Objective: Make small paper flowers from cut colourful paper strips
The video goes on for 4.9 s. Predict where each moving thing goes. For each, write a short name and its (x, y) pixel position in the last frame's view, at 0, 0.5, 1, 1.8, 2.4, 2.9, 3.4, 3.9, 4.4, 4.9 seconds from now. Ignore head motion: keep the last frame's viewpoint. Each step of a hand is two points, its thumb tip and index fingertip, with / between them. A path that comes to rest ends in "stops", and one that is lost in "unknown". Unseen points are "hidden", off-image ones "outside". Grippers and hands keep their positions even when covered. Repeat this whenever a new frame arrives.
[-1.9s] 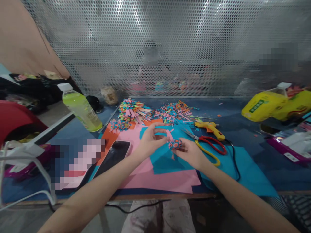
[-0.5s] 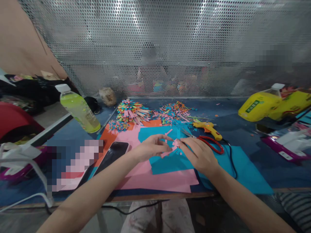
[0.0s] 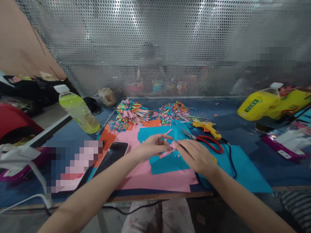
small multicoloured paper flower: (174, 145) (173, 146) (171, 150) (181, 136) (174, 144) (177, 144) (173, 148) (165, 131) stops
yellow hot glue gun: (207, 127) (207, 127) (207, 127) (207, 127) (207, 127) (207, 127) (207, 127) (203, 126) (208, 118) (190, 121)
left hand: (173, 148)/(173, 140) (172, 145)/(173, 138) (173, 144)/(172, 129) (168, 133)/(170, 134) (171, 141)/(172, 145) (165, 131)/(166, 138) (173, 145)/(167, 147) (162, 129)/(156, 136) (162, 128)/(153, 134) (161, 129)/(154, 134)
right hand: (181, 150)/(175, 145) (183, 150)/(174, 145) (178, 154)/(171, 150) (180, 142)/(183, 135) (175, 148)/(176, 142) (178, 147)/(178, 143) (182, 148)/(175, 148) (199, 125)/(211, 124) (206, 123)/(216, 119) (192, 133)/(196, 125)

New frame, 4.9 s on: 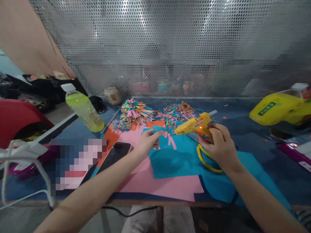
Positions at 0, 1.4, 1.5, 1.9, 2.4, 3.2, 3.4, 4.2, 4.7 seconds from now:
small multicoloured paper flower: (167, 134) (165, 132) (166, 133) (176, 147) (182, 146) (187, 152) (187, 152) (182, 150) (180, 152)
yellow hot glue gun: (197, 124) (205, 124) (208, 129) (215, 132) stops
left hand: (165, 132)/(157, 137) (163, 129)/(154, 134) (165, 130)/(154, 136) (178, 144)/(168, 148) (169, 146)/(177, 135) (179, 165)/(187, 153) (180, 164)/(187, 155) (185, 155)/(178, 160) (184, 158)/(176, 158)
right hand: (199, 137)/(204, 129) (205, 132)/(213, 127) (208, 133)/(217, 130) (184, 149)/(177, 143) (183, 150)/(187, 150) (195, 156)/(189, 154) (196, 156)/(188, 153) (191, 160)/(189, 155) (190, 163)/(187, 158)

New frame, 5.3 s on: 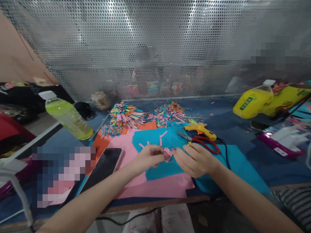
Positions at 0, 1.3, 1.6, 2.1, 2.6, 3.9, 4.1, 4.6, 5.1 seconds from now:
small multicoloured paper flower: (168, 153) (172, 150) (173, 150) (170, 147) (168, 149) (164, 143) (163, 140) (158, 137) (153, 134)
scissors with red and yellow handles: (195, 142) (195, 142) (195, 142) (195, 142) (195, 142) (195, 142) (195, 142) (193, 145) (190, 153)
left hand: (170, 156)/(168, 160) (168, 148)/(170, 143) (168, 149)/(170, 143) (164, 141)/(162, 137) (169, 151)/(166, 141) (167, 147)/(164, 144) (164, 143)/(162, 141) (159, 139)/(155, 142) (155, 135)/(154, 133)
right hand: (179, 162)/(174, 155) (173, 155)/(173, 154) (173, 155)/(175, 155) (179, 153)/(171, 148) (178, 153)/(172, 145) (182, 152)/(172, 148) (195, 144)/(195, 138) (205, 152)/(199, 144) (188, 162)/(197, 146)

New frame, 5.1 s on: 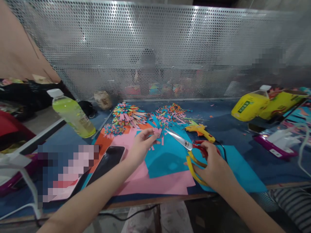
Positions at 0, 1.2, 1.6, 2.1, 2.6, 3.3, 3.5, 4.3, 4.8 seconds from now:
scissors with red and yellow handles: (193, 150) (191, 153) (191, 154) (190, 155) (191, 155) (191, 155) (191, 155) (190, 154) (187, 145)
left hand: (159, 134)/(158, 132) (161, 137)/(161, 136) (162, 137)/(162, 137) (163, 137)/(161, 138) (164, 138)/(162, 139) (164, 139)/(162, 139) (164, 139)/(163, 139) (165, 138)/(162, 139) (161, 136)/(161, 137)
right hand: (189, 161)/(198, 145) (192, 160)/(195, 147) (192, 160)/(196, 148) (191, 162)/(197, 149) (191, 162)/(196, 150) (189, 163)/(198, 150) (188, 163)/(197, 151) (187, 161)/(196, 151) (186, 146)/(191, 141)

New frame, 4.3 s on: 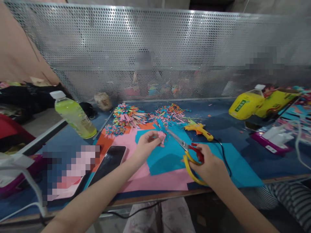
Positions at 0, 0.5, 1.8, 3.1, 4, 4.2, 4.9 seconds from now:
small multicoloured paper flower: (162, 136) (159, 135) (169, 140) (167, 137) (167, 138) (169, 139) (158, 152)
scissors with red and yellow handles: (189, 151) (187, 143) (194, 142) stops
left hand: (165, 136)/(163, 137) (162, 134)/(161, 135) (166, 142)/(168, 131) (168, 142)/(165, 132) (164, 138)/(163, 133) (164, 137)/(163, 132) (152, 126)/(158, 125)
right hand: (187, 158)/(195, 148) (185, 144)/(190, 139) (171, 140)/(170, 144) stops

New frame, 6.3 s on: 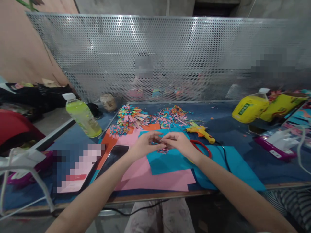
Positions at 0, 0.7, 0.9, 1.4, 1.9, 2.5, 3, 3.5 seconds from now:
small multicoloured paper flower: (164, 150) (166, 161) stops
left hand: (164, 145)/(163, 134) (143, 123)/(162, 127) (138, 123)/(162, 127) (130, 123)/(157, 121) (137, 123)/(164, 127) (144, 124)/(163, 127) (153, 137)/(155, 129) (156, 152)/(163, 141)
right hand: (164, 140)/(162, 141) (167, 139)/(162, 135) (158, 154)/(149, 148) (172, 136)/(169, 133) (170, 134)/(169, 132) (168, 138)/(167, 133) (162, 150)/(157, 150) (162, 158)/(158, 154)

